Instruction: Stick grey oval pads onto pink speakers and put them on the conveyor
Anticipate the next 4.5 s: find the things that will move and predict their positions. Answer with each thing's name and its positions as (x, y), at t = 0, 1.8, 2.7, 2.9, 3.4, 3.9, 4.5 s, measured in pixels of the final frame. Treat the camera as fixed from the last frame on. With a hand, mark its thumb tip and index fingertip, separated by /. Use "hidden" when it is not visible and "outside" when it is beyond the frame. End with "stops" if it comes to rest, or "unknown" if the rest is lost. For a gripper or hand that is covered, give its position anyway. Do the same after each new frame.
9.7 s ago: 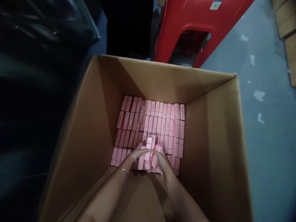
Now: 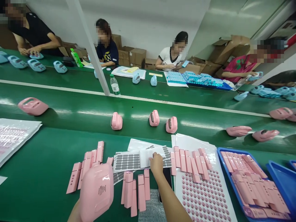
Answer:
pink speaker: hidden (111, 185) (130, 194) (130, 194) (128, 190) (125, 184) (126, 185)
grey oval pad: hidden (149, 164) (138, 188) (138, 188) (132, 178) (127, 170) (130, 171)
grey oval pad: hidden (156, 156) (158, 168) (159, 169) (150, 170) (142, 194) (134, 204)
right hand: (147, 154)/(148, 153) (150, 158)/(153, 157) (143, 182)/(158, 169) (144, 182)/(160, 169) (152, 179)/(155, 172) (139, 195)/(140, 204) (138, 195)/(137, 201)

